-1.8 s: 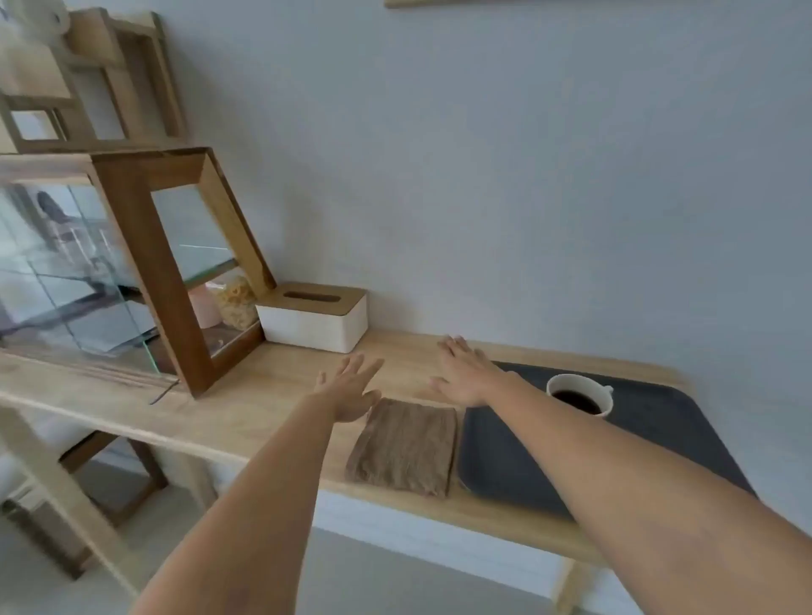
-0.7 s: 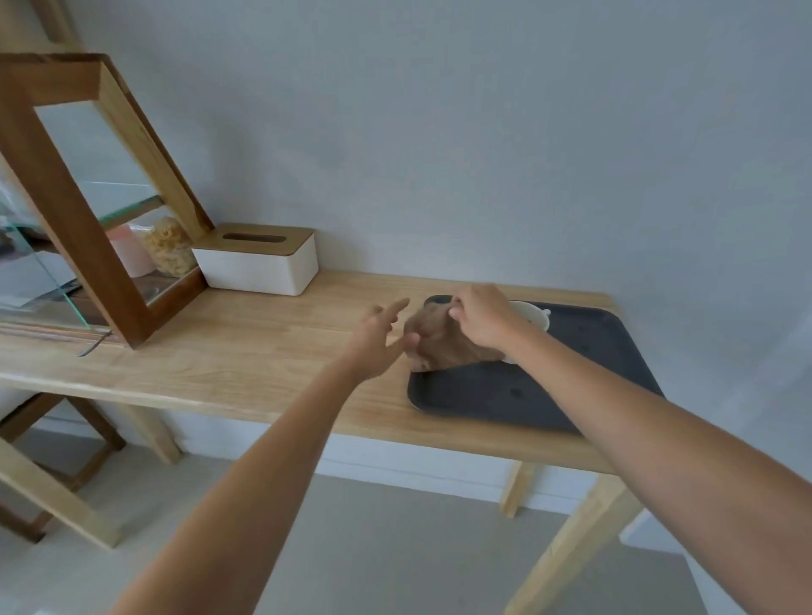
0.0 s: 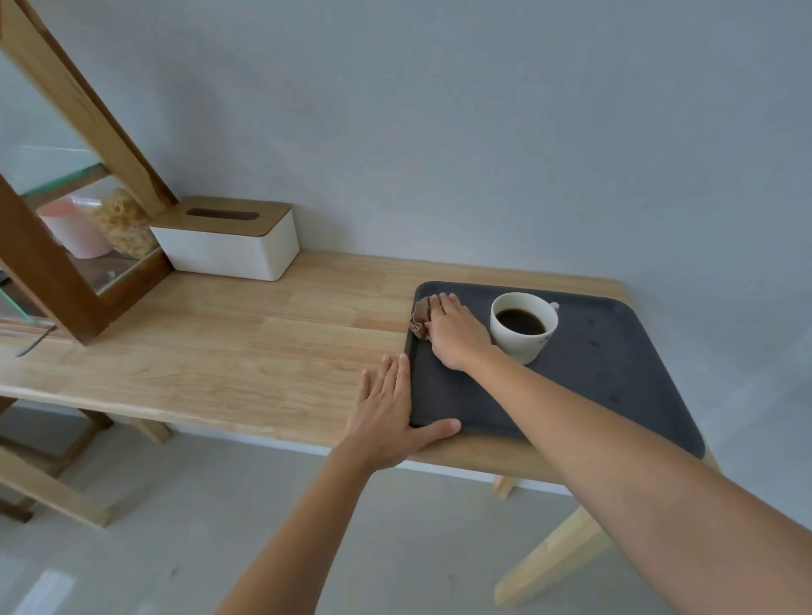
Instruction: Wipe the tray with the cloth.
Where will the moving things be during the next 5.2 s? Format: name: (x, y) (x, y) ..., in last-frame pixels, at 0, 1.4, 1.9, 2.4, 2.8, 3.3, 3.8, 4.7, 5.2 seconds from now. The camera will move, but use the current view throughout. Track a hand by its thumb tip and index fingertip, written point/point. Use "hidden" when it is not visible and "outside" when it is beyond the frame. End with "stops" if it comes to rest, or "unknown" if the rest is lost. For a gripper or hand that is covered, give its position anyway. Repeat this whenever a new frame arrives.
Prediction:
brown cloth: (421, 318) (566, 396) (557, 400) (575, 339) (571, 322) (572, 391) (595, 407) stops
white cup of coffee: (521, 327) (521, 327) (521, 327) (521, 327) (521, 327) (521, 327) (521, 327) (460, 285) (453, 288)
left hand: (456, 418)/(401, 352) (459, 424)/(405, 353) (507, 417)/(418, 347) (503, 418)/(418, 343) (503, 416)/(416, 343) (511, 416)/(419, 344) (529, 366)/(482, 311) (462, 302)/(440, 271) (456, 311)/(428, 283)
right hand: (431, 326)/(437, 293) (593, 403)/(565, 374) (593, 402)/(555, 380) (605, 345)/(581, 321) (601, 326)/(576, 303) (611, 402)/(577, 372) (548, 351)/(557, 294) (472, 310)/(474, 268) (478, 310)/(484, 262)

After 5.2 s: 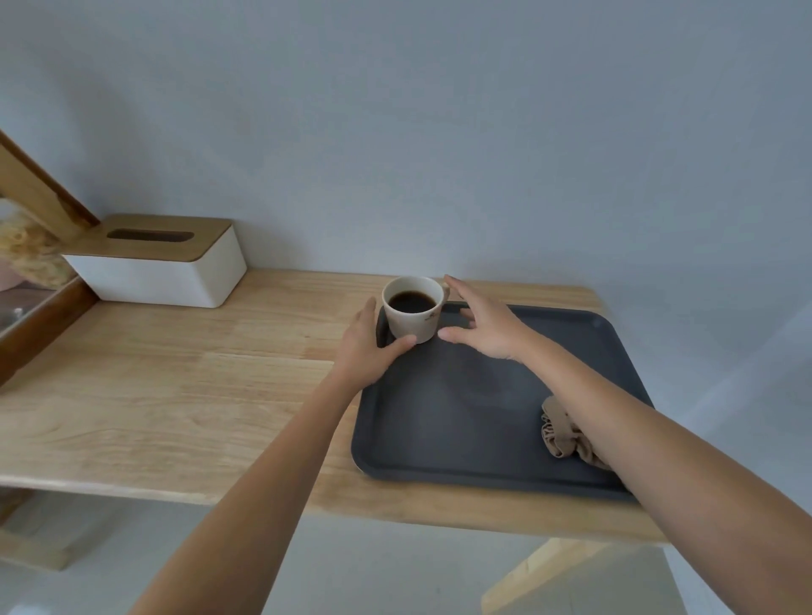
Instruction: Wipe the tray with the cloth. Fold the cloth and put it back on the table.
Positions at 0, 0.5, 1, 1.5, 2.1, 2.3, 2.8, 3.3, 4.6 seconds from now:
brown cloth: (566, 432) (538, 424) (446, 332) (541, 328) (516, 403) (551, 363) (500, 398) (563, 437) (281, 410)
left hand: (414, 339)/(384, 306) (420, 400)/(387, 366) (421, 400)/(390, 366) (423, 400)/(390, 367) (421, 400)/(389, 368) (421, 401)/(390, 367) (421, 401)/(389, 369) (551, 444)/(512, 410) (233, 339)/(246, 311)
right hand: (439, 335)/(444, 280) (543, 438)/(519, 403) (451, 328)/(450, 310) (552, 324)/(556, 311) (531, 406)/(521, 374) (566, 364)/(563, 340) (514, 402)/(501, 372) (550, 408)/(547, 413) (308, 365)/(320, 332)

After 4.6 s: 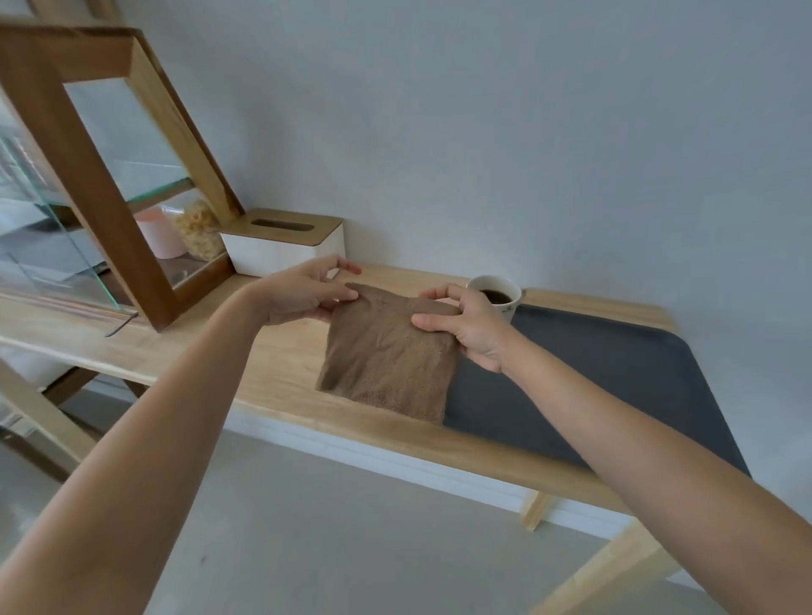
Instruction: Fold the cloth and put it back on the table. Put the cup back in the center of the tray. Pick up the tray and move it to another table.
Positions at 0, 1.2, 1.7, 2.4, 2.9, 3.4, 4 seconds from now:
brown cloth: (388, 353) (401, 373) stops
white cup of coffee: (496, 295) (496, 295) (496, 303) (587, 354) (588, 359) (588, 359) (730, 408)
dark gray tray: (586, 388) (586, 388) (586, 388) (586, 388) (586, 388) (574, 393) (690, 441)
left hand: (356, 297)/(364, 280) (472, 331)/(449, 289) (491, 326)/(478, 294) (588, 381)/(557, 338) (553, 373)/(526, 322) (464, 343)/(464, 329) (568, 351)/(576, 331)
right hand: (411, 323)/(419, 302) (531, 324)/(532, 309) (517, 316)/(511, 299) (610, 372)/(602, 347) (652, 375)/(646, 349) (714, 414)/(705, 386) outside

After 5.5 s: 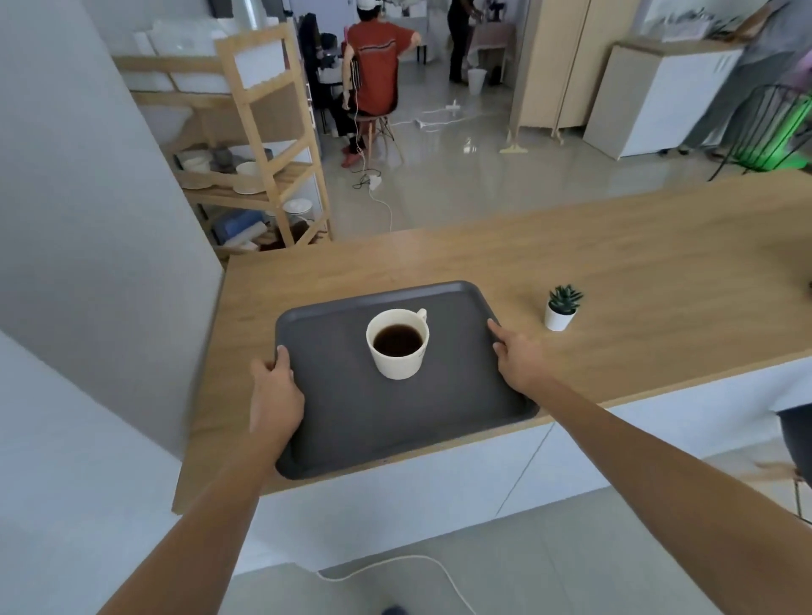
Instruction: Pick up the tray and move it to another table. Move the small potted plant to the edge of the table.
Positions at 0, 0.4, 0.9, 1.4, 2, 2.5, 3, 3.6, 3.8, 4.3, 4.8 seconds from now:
white cup of coffee: (398, 344) (412, 331) stops
dark gray tray: (397, 377) (410, 359) (415, 363) (414, 365) (407, 365) stops
small succulent in white pot: (562, 308) (562, 308) (562, 308) (562, 308) (562, 308) (562, 308) (562, 308) (560, 306) (549, 287) (362, 221) (250, 240)
left hand: (285, 376)/(276, 345) (318, 352)/(311, 330) (327, 356)/(319, 337) (328, 359)/(318, 339) (414, 353)/(398, 330) (396, 343)/(398, 324) (421, 283)/(416, 261) (546, 299)/(545, 307) (532, 280)/(542, 285) (345, 218)/(359, 220) (236, 239)/(252, 239)
right hand: (501, 343)/(492, 318) (501, 331)/(494, 310) (499, 334)/(495, 316) (496, 335)/(491, 319) (455, 332)/(434, 310) (460, 335)/(445, 321) (515, 299)/(508, 288) (581, 313)/(572, 307) (571, 296)/(558, 292) (388, 232)/(372, 226) (267, 247)/(262, 245)

